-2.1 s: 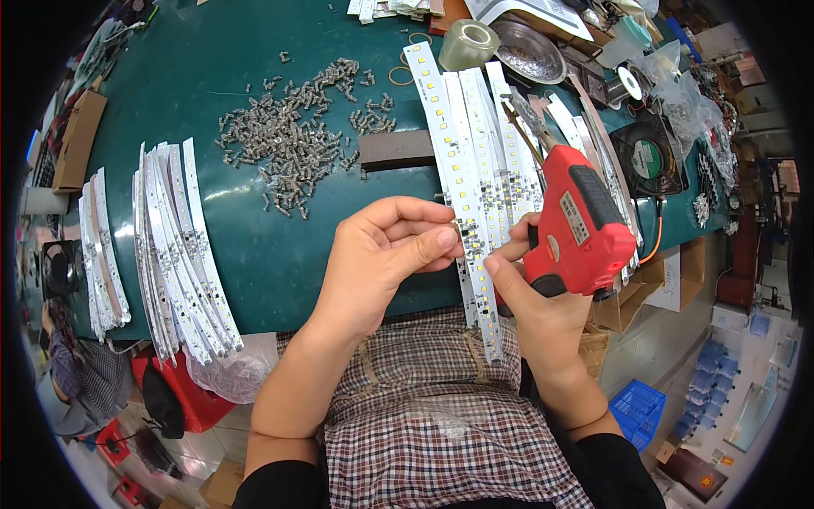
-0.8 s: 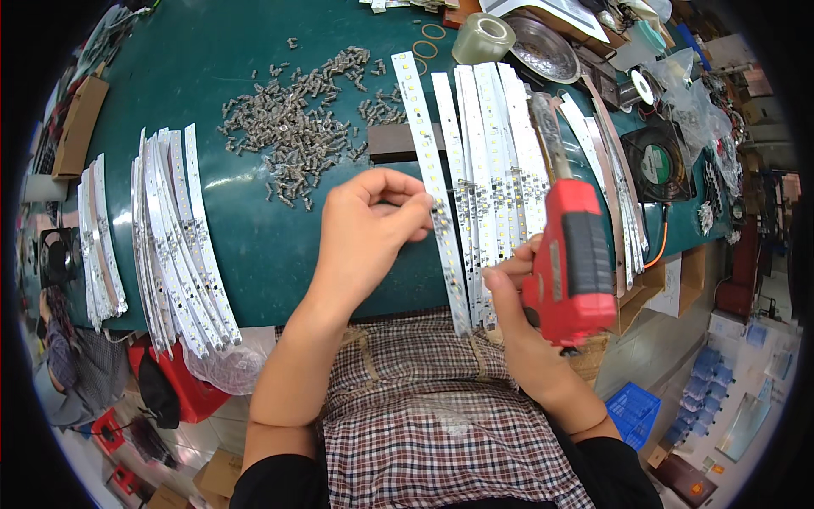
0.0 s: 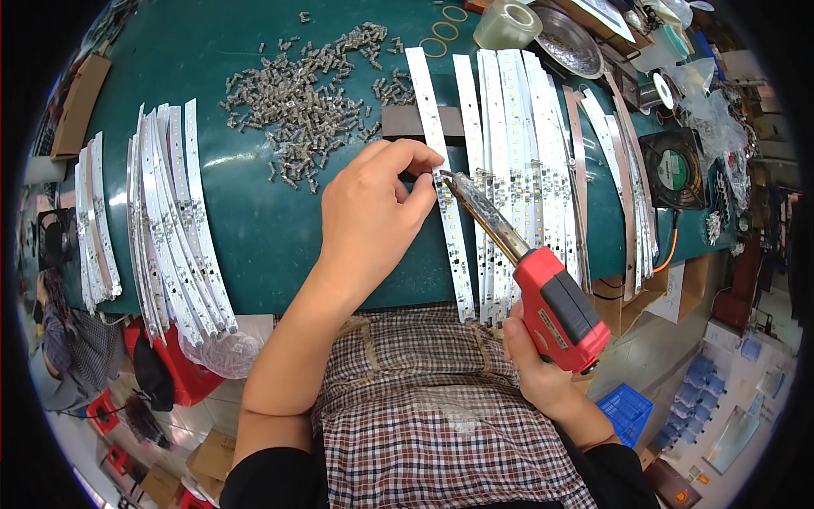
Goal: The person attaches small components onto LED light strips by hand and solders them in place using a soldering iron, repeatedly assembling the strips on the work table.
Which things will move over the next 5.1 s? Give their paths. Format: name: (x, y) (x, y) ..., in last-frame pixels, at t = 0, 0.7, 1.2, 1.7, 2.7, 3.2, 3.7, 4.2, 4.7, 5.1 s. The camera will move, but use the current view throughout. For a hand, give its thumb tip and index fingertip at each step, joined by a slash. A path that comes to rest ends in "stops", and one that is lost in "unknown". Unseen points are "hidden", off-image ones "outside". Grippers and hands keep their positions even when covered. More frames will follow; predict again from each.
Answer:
red soldering gun: (544, 282) (542, 282) (688, 222) (629, 172) (744, 300) (630, 197) (619, 201) stops
white LED strip: (444, 187) (443, 188) (440, 184) (498, 183) hidden hidden hidden hidden hidden hidden
white LED strip: hidden hidden hidden hidden (700, 279) (524, 201) (514, 210) stops
left hand: (420, 182)/(428, 162) (419, 182)/(429, 162) (430, 190)/(433, 158) (497, 199)/(500, 161) (361, 114)/(356, 105) (483, 205)/(481, 203) (496, 214)/(493, 223) (498, 220)/(492, 225) (498, 225)/(481, 217) (497, 223)/(495, 218)
right hand: (501, 327)/(505, 322) (498, 326)/(500, 321) (656, 235)/(684, 226) (633, 209)/(648, 186) (689, 307)/(721, 274) (543, 243)/(575, 200) (534, 244)/(563, 204) (528, 252)/(559, 205) stops

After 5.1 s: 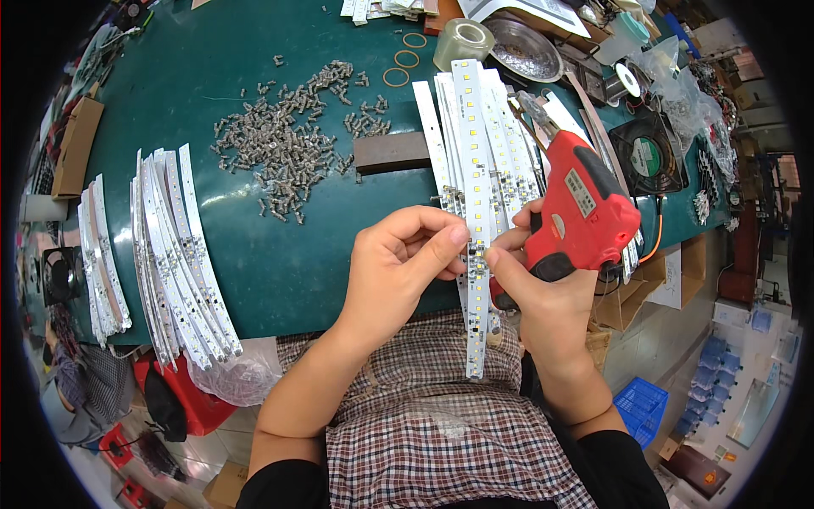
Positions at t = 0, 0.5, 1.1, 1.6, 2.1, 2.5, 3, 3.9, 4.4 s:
red soldering gun: (580, 201) (597, 227) (536, 292) (522, 282) (519, 286) (541, 292) (675, 227) (647, 173) (750, 282)
white LED strip: (478, 223) (438, 207) (417, 205) (420, 207) (421, 207) (421, 207) (414, 207) (469, 198) hidden
left hand: (464, 234)/(464, 229) (425, 202)/(425, 201) (399, 203)/(400, 183) (400, 203)/(408, 186) unknown
right hand: (491, 256)/(525, 210) (508, 273)/(536, 235) (495, 339)/(499, 326) (487, 325)/(488, 329) (481, 333)/(489, 322) (496, 337)/(501, 319) (629, 246)/(649, 230) (633, 201)/(655, 179) (716, 269)/(739, 248)

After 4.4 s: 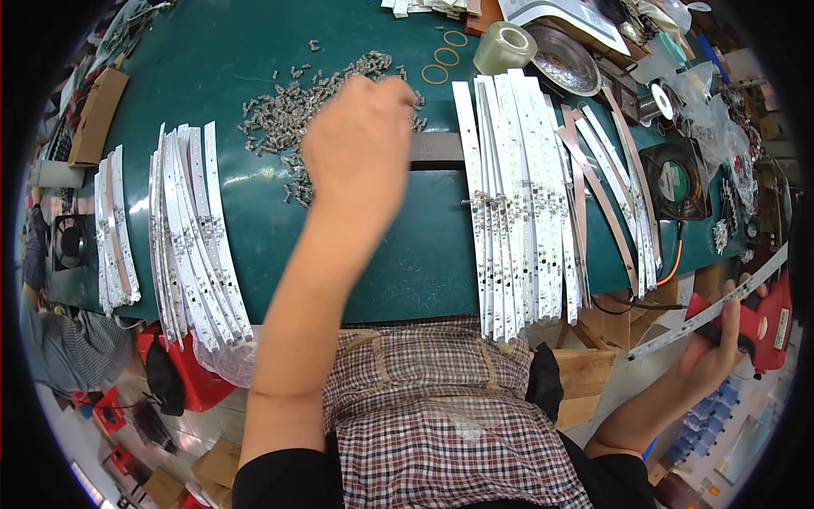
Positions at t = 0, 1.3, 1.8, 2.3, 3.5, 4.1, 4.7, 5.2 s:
red soldering gun: (761, 318) (612, 225) (616, 235) (619, 238) (600, 235) (590, 236) (592, 241) (577, 253)
white LED strip: (722, 305) (519, 217) (526, 224) (529, 229) (503, 227) (497, 231) (498, 230) (485, 231)
small gray component: hidden (449, 210) (372, 238) (312, 262) stops
left hand: (408, 112)/(406, 107) (440, 217)/(441, 197) (350, 161)/(342, 160) (345, 178)/(341, 170) (454, 234)/(457, 217) (477, 254)/(467, 222) (476, 262)/(465, 232) (473, 251)/(460, 225)
right hand: (730, 301)/(754, 283) (516, 274)/(558, 223) (519, 285)/(563, 231) (524, 285)/(564, 239) (506, 286)/(544, 236) (500, 288)/(534, 242) (501, 291)/(533, 248) (488, 295)/(523, 261)

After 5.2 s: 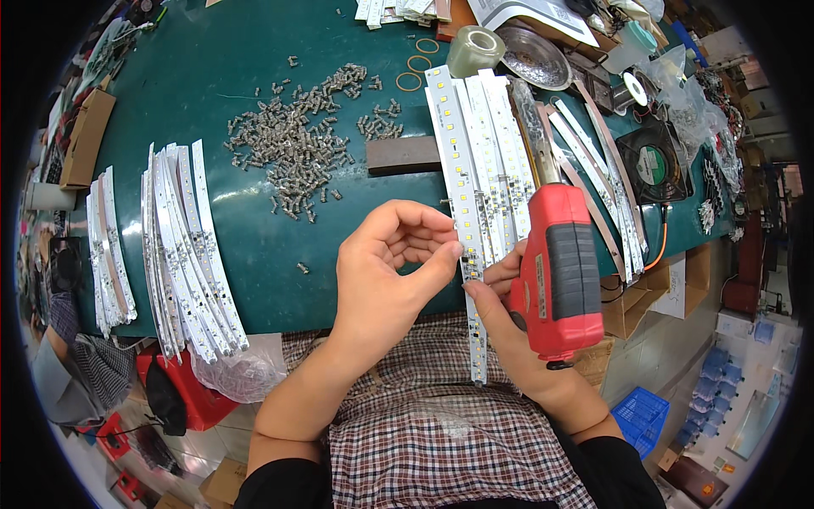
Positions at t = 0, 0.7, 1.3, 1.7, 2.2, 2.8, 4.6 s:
red soldering gun: (557, 242) (597, 303) (526, 291) (521, 289) (577, 305) (525, 288) (754, 308)
white LED strip: (466, 227) (421, 213) (425, 212) (424, 212) (427, 211) (423, 212) hidden
left hand: (455, 246)/(441, 222) (407, 205)/(400, 196) (402, 208)/(409, 191) (403, 211)/(411, 190) (408, 211)/(414, 191) (403, 208)/(411, 189) (469, 230)/(469, 196)
right hand: (473, 289)/(505, 253) (519, 337)/(530, 307) (490, 340)/(495, 322) (488, 336)/(492, 318) (524, 335)/(532, 339) (492, 336)/(498, 318) (721, 266)/(735, 252)

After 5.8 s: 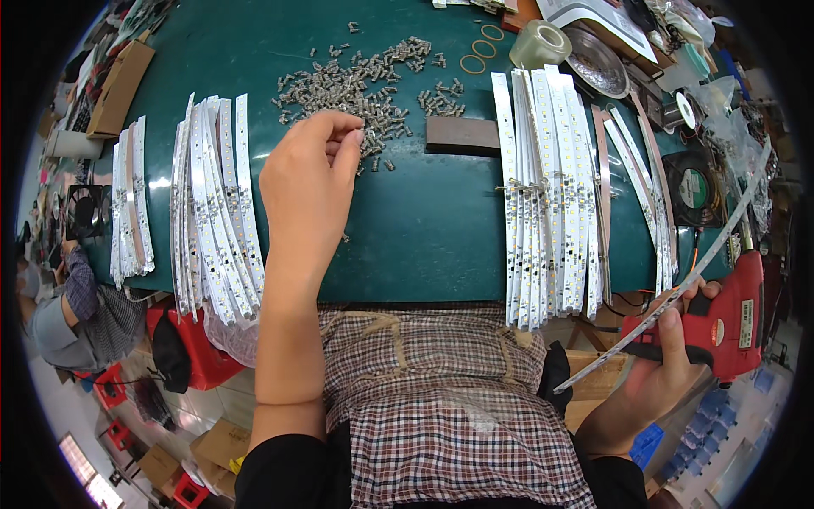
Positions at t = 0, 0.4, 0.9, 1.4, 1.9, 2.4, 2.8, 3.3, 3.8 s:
red soldering gun: (731, 312) (721, 312) (702, 296) (673, 253) (635, 229) (628, 232) (621, 232) (654, 280) (584, 301)
white LED strip: (693, 276) (674, 271) (643, 253) (587, 223) (547, 220) (541, 224) (536, 222) (479, 187) (478, 192)
left hand: (358, 134)/(353, 127) (351, 113)/(348, 108) (337, 117)/(329, 116) (482, 183)/(485, 176) (518, 238)/(519, 222) (523, 241)/(519, 217) (521, 237)/(518, 219) (468, 183)/(464, 175) (459, 183)/(459, 166)
right hand: (670, 312)/(706, 283) (648, 318)/(689, 282) (620, 313)/(666, 273) (586, 279)/(621, 242) (551, 272)/(559, 258) (548, 274)/(569, 241) (541, 279)/(575, 248) (578, 303)/(602, 271) (532, 345)/(540, 329)

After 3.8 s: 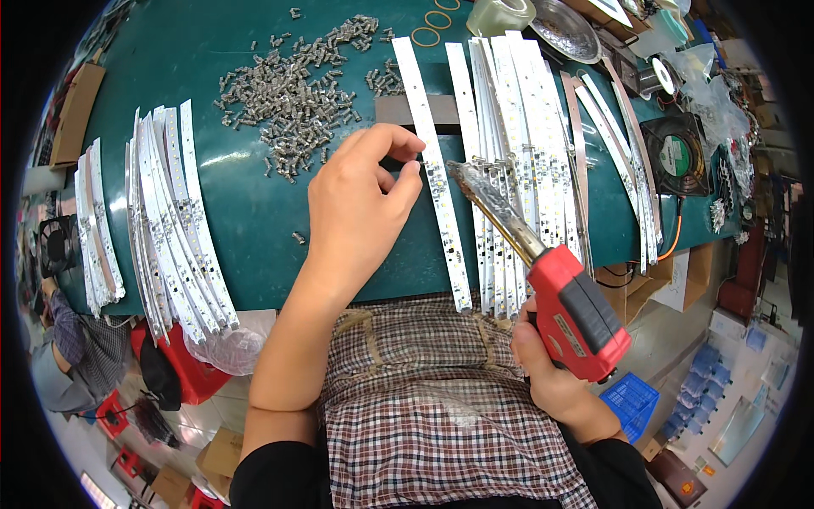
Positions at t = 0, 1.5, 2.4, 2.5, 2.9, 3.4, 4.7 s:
red soldering gun: (562, 282) (701, 258) (621, 154) (631, 157) (733, 223) (764, 347) (614, 206)
white LED strip: (435, 174) (430, 174) (519, 172) (520, 172) hidden hidden hidden
white LED strip: hidden hidden hidden hidden (678, 171) (753, 302) (518, 190)
left hand: (414, 168)/(412, 149) (419, 182)/(423, 143) (518, 188)/(516, 137) (521, 189)/(519, 140) (519, 190)/(525, 144) (415, 160)/(409, 150) (429, 185)/(429, 164)
right hand: (510, 333)/(517, 315) (675, 257)/(693, 249) (630, 190)/(643, 159) (637, 189)/(654, 160) (680, 217)/(710, 209) (740, 311)/(760, 302) (513, 266)/(550, 213)

